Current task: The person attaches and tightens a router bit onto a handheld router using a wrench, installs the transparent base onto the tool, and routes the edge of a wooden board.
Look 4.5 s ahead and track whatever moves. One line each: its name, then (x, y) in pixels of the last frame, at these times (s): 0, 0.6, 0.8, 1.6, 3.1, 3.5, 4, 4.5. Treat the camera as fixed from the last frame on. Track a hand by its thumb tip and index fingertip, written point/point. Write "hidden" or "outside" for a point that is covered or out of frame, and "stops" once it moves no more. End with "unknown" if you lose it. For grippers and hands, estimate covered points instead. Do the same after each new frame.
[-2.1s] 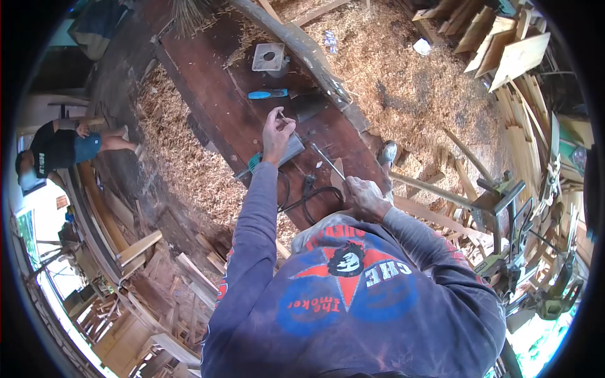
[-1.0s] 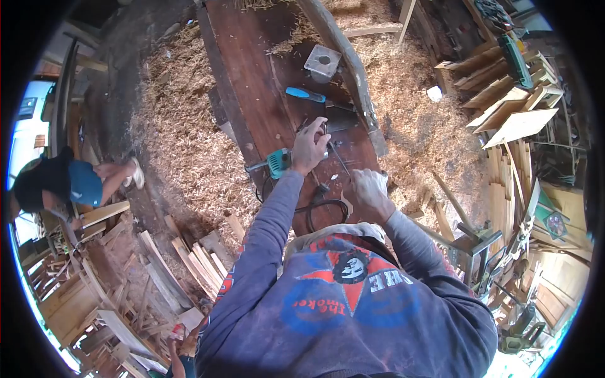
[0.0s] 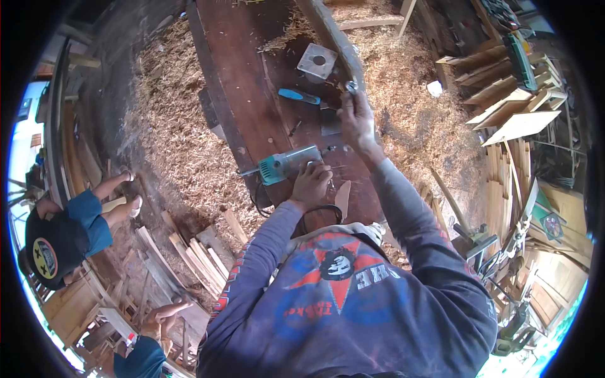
large steel wrench: (352, 106) (344, 156) (345, 159) (352, 161) (352, 150) (337, 150) (334, 151) (338, 144)
small thin wrench: (327, 170) (330, 184) (330, 185) (329, 185) (328, 183) (329, 183) (328, 182) (318, 163)
left hand: (326, 181)/(329, 174) (326, 180)/(329, 178) (326, 181)/(329, 179) (325, 180)/(328, 177) (324, 180)/(327, 175) (324, 179)/(327, 174) (325, 177)/(327, 172) (322, 163)/(322, 159)
right hand: (341, 98)/(343, 99) (324, 154)/(320, 149) (322, 150)/(319, 147) (333, 147)/(331, 151) (346, 152)/(350, 145) (321, 143)/(322, 145) (318, 148)/(318, 150) (333, 141)/(334, 142)

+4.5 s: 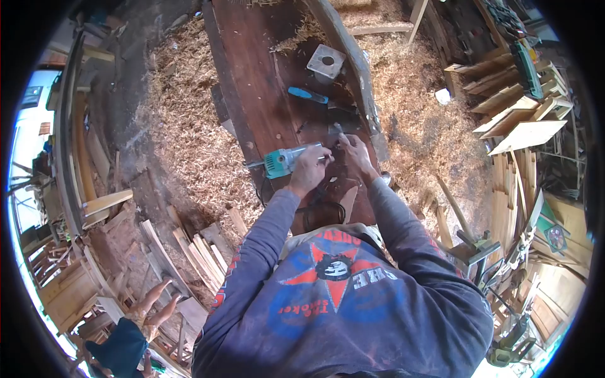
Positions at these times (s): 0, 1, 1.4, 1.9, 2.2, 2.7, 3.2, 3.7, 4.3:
large steel wrench: (344, 142) (356, 164) (336, 134) (332, 115) (338, 116) (349, 117) (361, 119) (351, 168) (333, 151)
small thin wrench: (323, 158) (317, 132) (318, 132) hidden hidden hidden (320, 133) stops
left hand: (327, 159)/(327, 154) (319, 125)/(316, 116) (320, 125)/(319, 115) (324, 126)/(320, 120) (331, 136)/(328, 130) (328, 133)/(319, 126) (323, 137)/(323, 135) (321, 136)/(322, 136) (319, 135)/(318, 132)
right hand: (339, 139)/(340, 140) (338, 165)/(341, 152) (326, 140)/(330, 130) (312, 109)/(314, 106) (310, 111)/(311, 106) (316, 103)/(317, 105) (335, 114)/(338, 120) (335, 153)/(334, 157) (319, 135)/(318, 141)

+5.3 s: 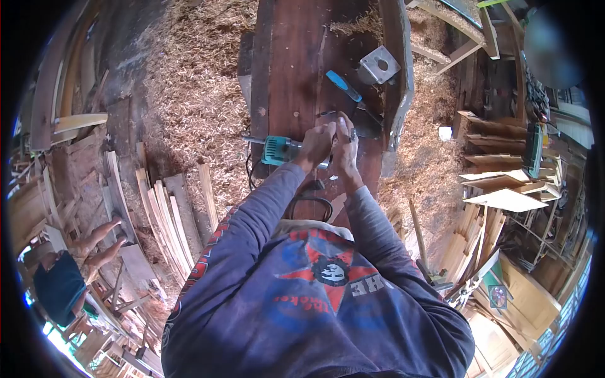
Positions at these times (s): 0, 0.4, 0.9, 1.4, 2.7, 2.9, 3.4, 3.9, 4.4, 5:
teal and silver handheld router: (285, 151) (285, 151) (285, 151) (285, 151) (285, 151) (285, 151) (285, 151) (306, 159) (264, 188) (267, 176)
large steel wrench: (351, 135) (348, 141) (348, 124) (351, 126) (353, 135) (365, 143) (367, 159) (374, 188) (340, 154) (340, 154)
small thin wrench: hidden hidden hidden hidden (330, 141) (332, 128) hidden hidden hidden (345, 142)
left hand: (330, 126)/(333, 129) (330, 124)/(332, 121) (321, 118)/(322, 123) (352, 143)/(333, 122) (338, 153)/(334, 126) (340, 147)/(342, 139) (346, 152)/(346, 150) (305, 171)/(303, 149) (276, 198)/(271, 183) (281, 176)/(279, 169)
right hand: (342, 120)/(340, 115) (334, 125)/(333, 118) (331, 120)/(328, 118) (332, 126)/(331, 131) (340, 122)/(331, 130) (352, 126)/(342, 128) (349, 148)/(345, 137) (368, 141)/(374, 145) (336, 117)/(341, 102) (363, 74)/(382, 45)

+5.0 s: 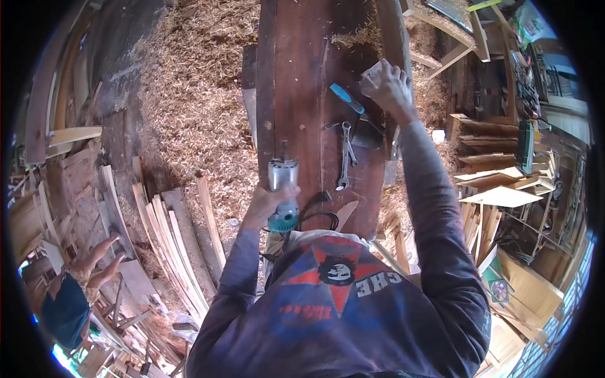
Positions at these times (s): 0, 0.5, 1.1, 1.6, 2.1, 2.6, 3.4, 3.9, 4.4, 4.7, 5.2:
teal and silver handheld router: (283, 192) (287, 254) (314, 341) (297, 363) (323, 377) (316, 354) (216, 264) (292, 367) outside outside outside
transparent router base: (375, 78) (382, 158) (421, 247) (339, 310) (338, 337) (308, 305) (244, 193) (323, 348) outside outside outside
left hand: (295, 191)/(292, 184) (274, 244)/(311, 233) (302, 304)/(333, 326) (284, 329)/(346, 339) (296, 365)/(339, 353) (300, 348)/(325, 320) (229, 253)/(253, 227) (289, 369)/(295, 352) outside outside outside
right hand: (369, 87)/(386, 59) (422, 178)/(405, 99) (435, 301)/(464, 233) (366, 354)/(331, 312) (367, 353)/outside (340, 322)/(314, 288) (302, 190)/(317, 156) outside/(357, 357) outside outside outside

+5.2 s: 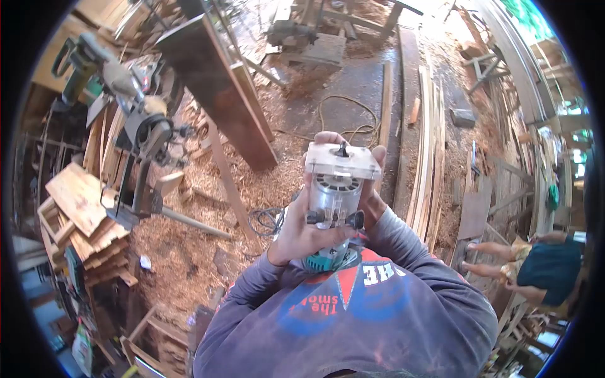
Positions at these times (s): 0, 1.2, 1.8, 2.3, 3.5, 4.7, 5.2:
teal and silver handheld router: (333, 219) (351, 175) (349, 175) (343, 168) (345, 160) (351, 160) (350, 161)
transparent router base: (339, 180) (346, 139) (345, 139) (339, 132) (343, 126) stops
left hand: (354, 233)/(340, 184) (370, 179)/(348, 150) (370, 178)/(340, 147) (361, 171)/(333, 140) (366, 163)/(344, 137) (351, 150)/(334, 137) (354, 156)/(334, 139)
right hand: (388, 145)/(316, 139) (377, 99)/(316, 111) (375, 98)/(314, 110) (369, 93)/(310, 105) (365, 146)/(371, 159) (371, 167)/(375, 141) (370, 170)/(376, 147)

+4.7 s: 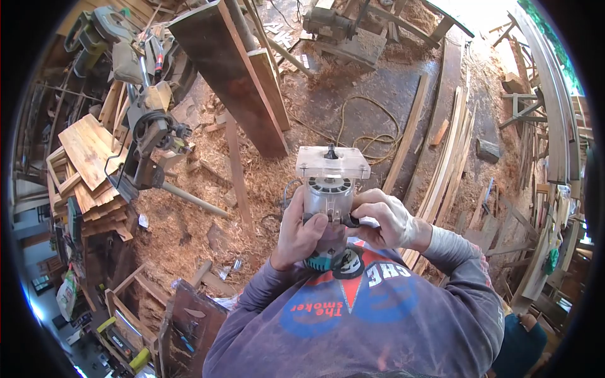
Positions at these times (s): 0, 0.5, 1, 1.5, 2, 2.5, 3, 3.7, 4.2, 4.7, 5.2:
teal and silver handheld router: (327, 219) (324, 224) (327, 232) (325, 229) (325, 230) (315, 229) (310, 236) (298, 240) (291, 230) (290, 220) (287, 215)
transparent router base: (332, 180) (330, 185) (336, 197) (338, 196) (336, 192) (325, 188) (318, 190) (305, 199) (297, 190) (293, 177) (285, 173)
left hand: (327, 215)/(321, 183) (322, 231)/(320, 187) (337, 248)/(315, 195) (333, 252)/(319, 192) (299, 220)/(342, 193) (284, 216)/(337, 191) (269, 213)/(328, 194) (255, 234)/(318, 195) (295, 250)/(297, 188) (298, 235)/(290, 176) (296, 225)/(285, 176)
right hand: (346, 233)/(356, 211) (344, 236)/(355, 218) (351, 250)/(358, 230) (401, 197)/(396, 187) (350, 164)/(340, 157) (330, 158)/(328, 151) (307, 160)/(319, 155) (302, 167)/(289, 164) (308, 151)/(299, 143) (330, 201)/(335, 188) (310, 228)/(311, 207)

